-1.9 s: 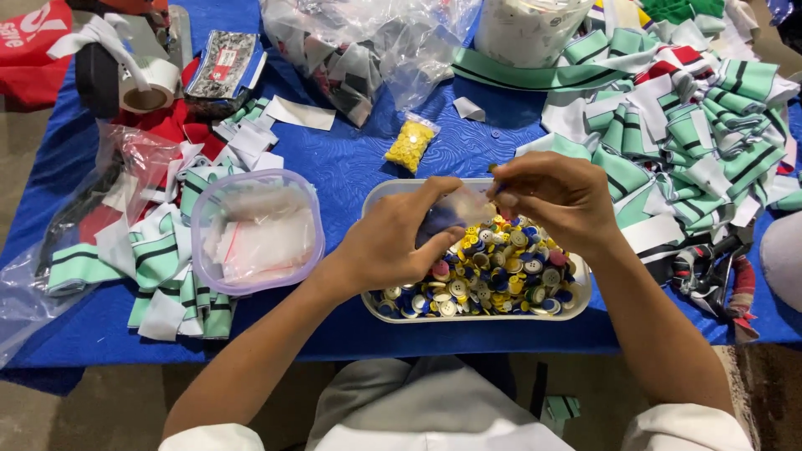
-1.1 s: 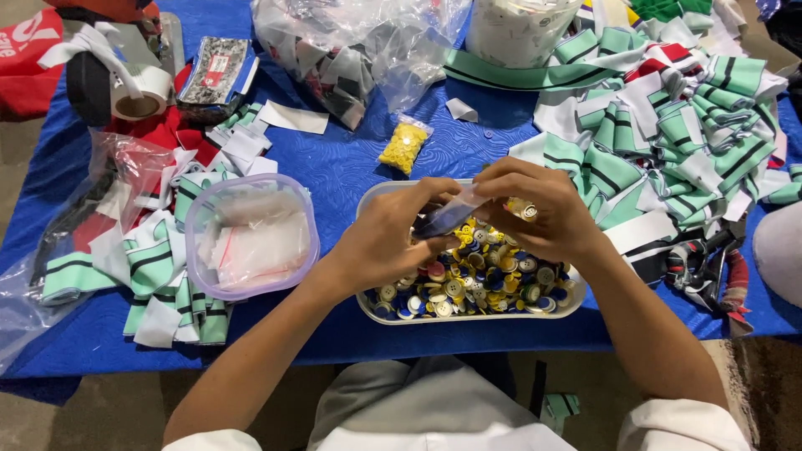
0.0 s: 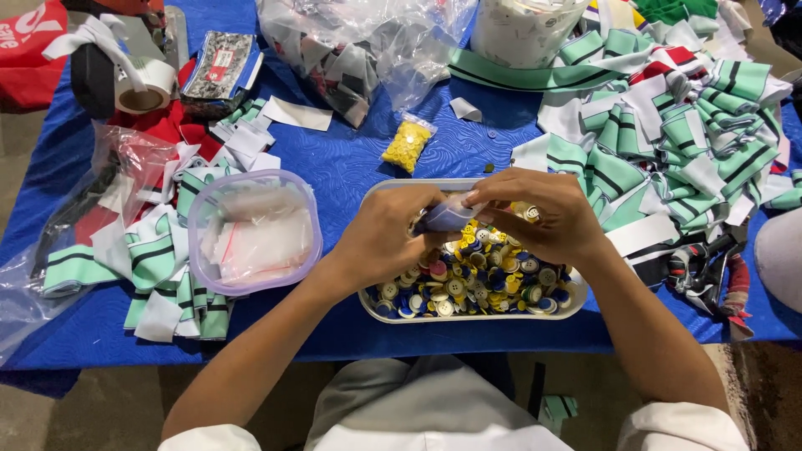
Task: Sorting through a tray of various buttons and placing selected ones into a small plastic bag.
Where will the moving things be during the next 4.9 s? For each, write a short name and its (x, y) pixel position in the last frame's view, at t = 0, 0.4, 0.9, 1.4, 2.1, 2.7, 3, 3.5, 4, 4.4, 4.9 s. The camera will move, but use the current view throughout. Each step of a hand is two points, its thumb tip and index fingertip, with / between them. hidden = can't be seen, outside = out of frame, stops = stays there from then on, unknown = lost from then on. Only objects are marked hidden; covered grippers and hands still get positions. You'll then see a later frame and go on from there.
small clear plastic bag of blue buttons: (447, 215) (450, 210) (440, 200) (434, 199) (435, 205) (436, 206) (437, 206) (439, 211) (442, 217) (448, 209) (447, 217)
left hand: (456, 234)/(454, 209) (461, 234)/(460, 212) (454, 217)/(449, 201) (461, 225)/(452, 178) (460, 222)/(454, 196) (459, 222)/(453, 197) (459, 223)/(453, 195) (459, 231)/(452, 200) (463, 246)/(464, 203) (454, 233)/(463, 187) (457, 237)/(469, 198)
right hand: (480, 213)/(468, 197) (484, 207)/(471, 194) (479, 215)/(465, 201) (467, 267)/(440, 238) (478, 206)/(456, 210) (472, 221)/(452, 217) (478, 210)/(459, 205) (487, 200)/(472, 194) (491, 205)/(471, 198) (503, 197)/(485, 185) (491, 206)/(485, 194)

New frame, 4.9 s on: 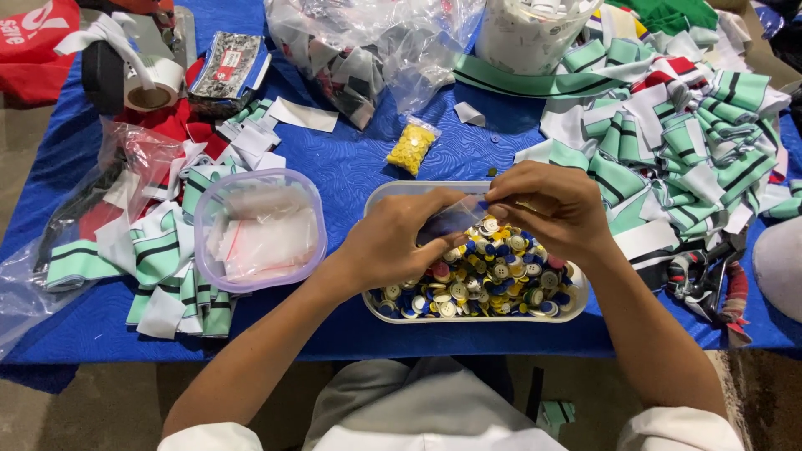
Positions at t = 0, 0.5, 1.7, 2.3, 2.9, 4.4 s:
small clear plastic bag of blue buttons: (452, 218) (446, 199) (437, 209) (436, 200) (441, 207) (450, 204)
left hand: (462, 238)/(474, 201) (455, 220)/(463, 192) (465, 216)/(455, 206) (458, 214)/(442, 194) (462, 221)/(464, 200) (456, 233)/(469, 184)
right hand: (496, 208)/(490, 197) (495, 197)/(473, 190) (477, 242)/(453, 227) (488, 207)/(464, 198) (485, 220)/(469, 208) (465, 244)/(459, 234)

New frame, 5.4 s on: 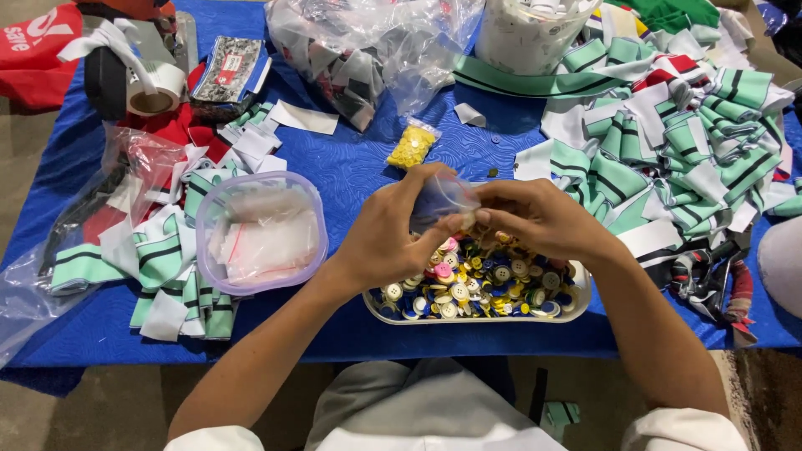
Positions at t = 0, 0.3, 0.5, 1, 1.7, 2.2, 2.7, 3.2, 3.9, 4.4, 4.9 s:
small clear plastic bag of blue buttons: (442, 203) (442, 205) (443, 206) (442, 206) (450, 210) (453, 220) (441, 200) (439, 201) (448, 195) stops
left hand: (460, 222)/(457, 177) (459, 225)/(452, 184) (460, 225)/(452, 183) (460, 225)/(454, 184) (464, 228)/(453, 202) (463, 245)/(457, 215) (458, 225)/(455, 193) (465, 227)/(460, 181) (447, 227)/(460, 176) (451, 221)/(456, 177) (448, 212)/(459, 174)
right hand: (478, 219)/(459, 211) (483, 219)/(462, 204) (484, 238)/(468, 225) (474, 245)/(466, 232) (491, 202)/(479, 188) (498, 209)/(493, 188) (462, 246)/(455, 227) (478, 252)/(454, 228) (482, 225)/(459, 210) (474, 211)/(457, 210) (492, 194)/(468, 201)

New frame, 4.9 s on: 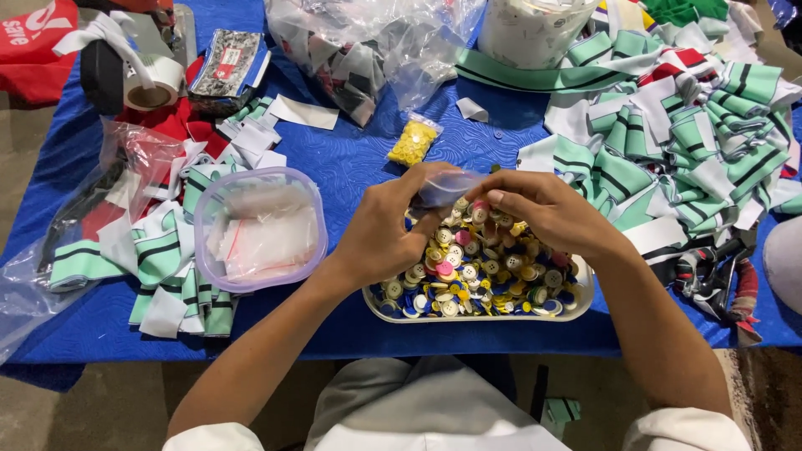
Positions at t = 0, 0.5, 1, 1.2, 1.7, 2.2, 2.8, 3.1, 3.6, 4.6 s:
small clear plastic bag of blue buttons: (445, 189) (446, 193) (446, 196) (445, 193) (455, 227) (446, 200) (446, 200) (437, 184) (434, 195) (443, 206)
left hand: (449, 209)/(460, 171) (452, 217)/(462, 177) (452, 218)/(463, 179) (451, 216)/(459, 179) (471, 246)/(473, 211) (461, 229)/(466, 171) (459, 217)/(467, 183) (453, 206)/(452, 161) (456, 211)/(448, 163) (462, 217)/(455, 198)
right hand: (494, 190)/(470, 197) (496, 209)/(468, 203) (483, 218)/(473, 216) (485, 215)/(472, 215) (483, 217)/(470, 214) (486, 199)/(483, 199) (479, 242)/(461, 223) (488, 223)/(469, 210) (499, 205)/(468, 197) (488, 215)/(483, 207)

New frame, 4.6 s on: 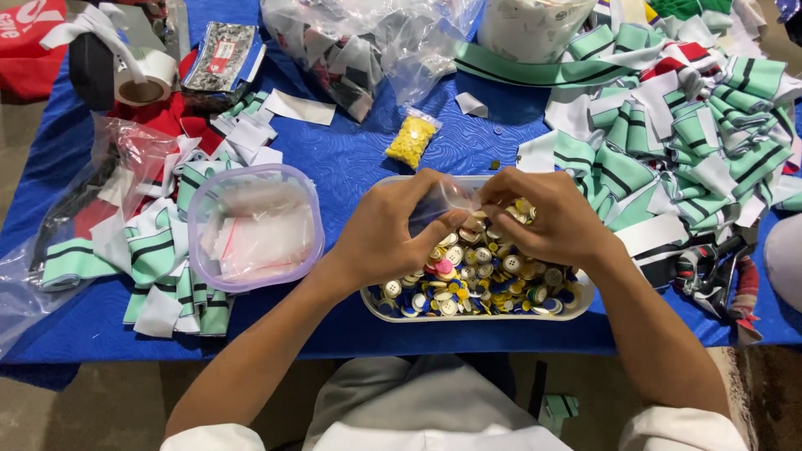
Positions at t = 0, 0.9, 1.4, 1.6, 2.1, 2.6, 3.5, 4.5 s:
left hand: (462, 215)/(455, 196) (468, 239)/(468, 200) (464, 229)/(462, 168) (454, 223)/(452, 161) (458, 232)/(467, 182) (462, 237)/(465, 199) (459, 219)/(463, 185) (456, 219)/(462, 184)
right hand: (488, 213)/(483, 204) (489, 207)/(478, 210) (503, 186)/(487, 184) (498, 194)/(483, 192) (491, 218)/(478, 213) (472, 237)/(465, 222) (487, 216)/(463, 201) (497, 221)/(469, 206)

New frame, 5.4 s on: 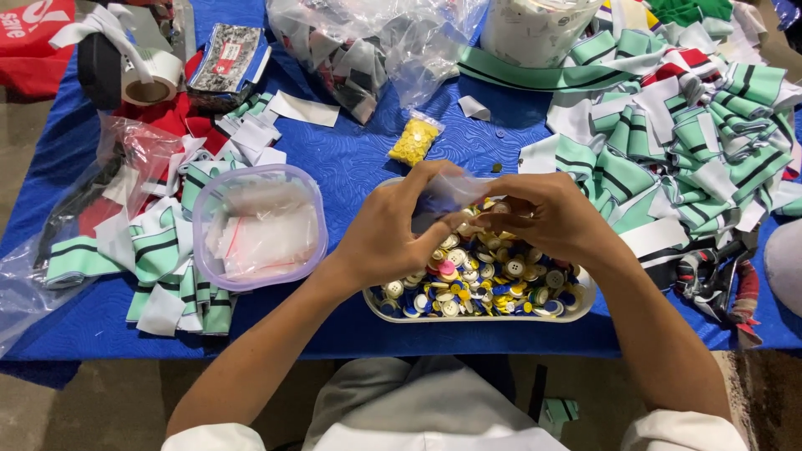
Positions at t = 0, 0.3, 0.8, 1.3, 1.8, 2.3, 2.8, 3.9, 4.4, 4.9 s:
small clear plastic bag of blue buttons: (445, 198) (449, 208) (448, 209) (449, 207) (451, 216) (451, 218) (457, 213) (459, 209) (458, 209) (458, 219)
left hand: (461, 222)/(463, 176) (465, 231)/(464, 186) (461, 226)/(461, 184) (461, 224)/(461, 188) (466, 240)/(469, 199) (469, 242)/(470, 200) (463, 240)/(469, 204) (462, 242)/(473, 185) (460, 238)/(455, 216) (468, 247)/(468, 215)
right hand: (490, 221)/(469, 197) (486, 218)/(458, 200) (487, 218)/(469, 207) (484, 219)/(468, 211) (492, 223)/(488, 207) (499, 215)/(489, 209) (495, 212)/(485, 202) (502, 201)/(493, 192) (503, 203)/(491, 194) (500, 210)/(488, 203)

